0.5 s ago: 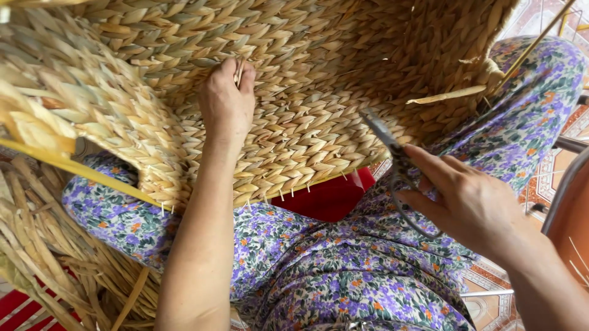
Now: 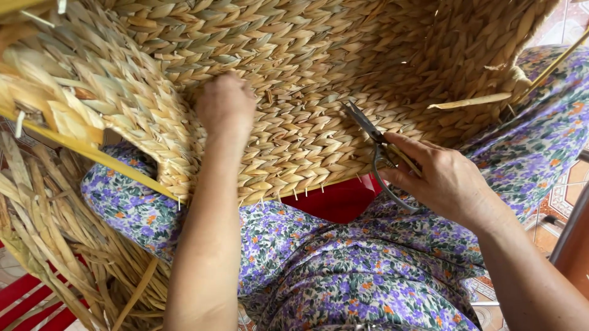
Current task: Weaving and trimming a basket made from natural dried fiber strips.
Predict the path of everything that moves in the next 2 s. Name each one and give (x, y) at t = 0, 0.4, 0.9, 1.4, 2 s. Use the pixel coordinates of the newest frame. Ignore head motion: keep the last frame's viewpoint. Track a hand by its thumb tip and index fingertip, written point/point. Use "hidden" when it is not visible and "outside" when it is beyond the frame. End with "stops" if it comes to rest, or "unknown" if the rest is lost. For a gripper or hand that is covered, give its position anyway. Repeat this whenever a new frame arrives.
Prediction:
metal scissors: (379, 141) (374, 139) (362, 159) (286, 143) (277, 138)
small bunch of dried fiber offcuts: (239, 86) (219, 107) (187, 140) hidden hidden
left hand: (252, 91)/(248, 97) (258, 87)/(251, 97) (197, 130)/(198, 128) (228, 105)/(227, 112) (236, 114)/(234, 120)
right hand: (381, 174)/(389, 133) (378, 174)/(387, 133) (370, 196)/(373, 144) (293, 170)/(292, 130) (284, 155)/(276, 129)

